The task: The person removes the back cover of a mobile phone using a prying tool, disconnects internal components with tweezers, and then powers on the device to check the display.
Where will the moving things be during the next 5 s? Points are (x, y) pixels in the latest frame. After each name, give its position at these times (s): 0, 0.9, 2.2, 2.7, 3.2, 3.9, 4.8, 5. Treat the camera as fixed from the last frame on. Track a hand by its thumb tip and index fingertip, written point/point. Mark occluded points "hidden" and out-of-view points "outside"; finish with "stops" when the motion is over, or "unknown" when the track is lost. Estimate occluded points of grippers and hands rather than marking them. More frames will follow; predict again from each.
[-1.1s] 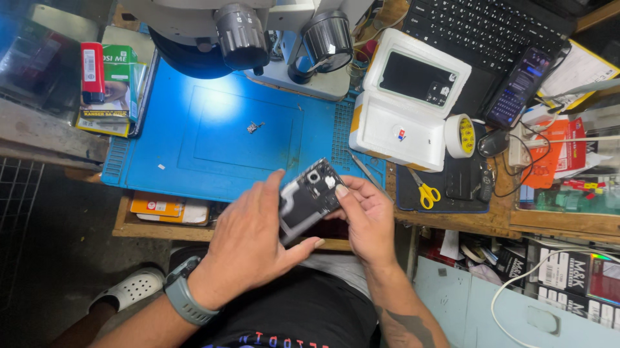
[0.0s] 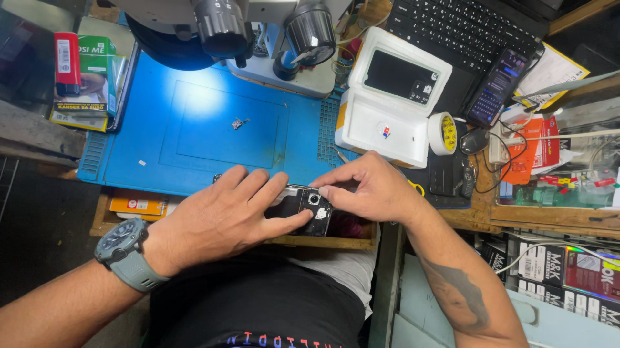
black smartphone with back cover removed: (274, 206) (258, 168) stops
left hand: (268, 218)/(309, 208) (265, 197)/(290, 166) (263, 191)/(288, 164) (268, 190)/(286, 163) (269, 188)/(285, 161) (267, 190)/(286, 163) stops
right hand: (326, 192)/(314, 186) (309, 187)/(315, 158) (288, 201)/(299, 160) (286, 205)/(299, 162) (293, 148)/(292, 143) (304, 143)/(299, 137) (295, 216)/(298, 188) (295, 216)/(298, 187)

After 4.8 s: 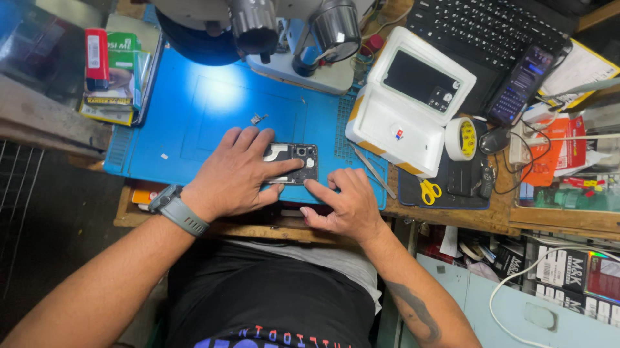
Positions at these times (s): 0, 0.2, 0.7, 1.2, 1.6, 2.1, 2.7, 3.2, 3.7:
black smartphone with back cover removed: (271, 163) (271, 162) (272, 166) (274, 167) (275, 175) (281, 187) (288, 203) stops
left hand: (279, 185)/(300, 157) (277, 185)/(299, 159) (275, 190)/(301, 163) (285, 198)/(303, 165) (285, 194)/(311, 173) (286, 201)/(326, 182) (288, 217)/(334, 199) (298, 230)/(333, 205) (300, 228)/(331, 203)
right hand: (304, 211)/(308, 183) (303, 211)/(308, 182) (309, 184)/(321, 166) (313, 180)/(318, 167) (329, 177)/(327, 172) (347, 183)/(342, 180) (350, 199)/(347, 182) (342, 201)/(340, 179) (341, 197)/(340, 180)

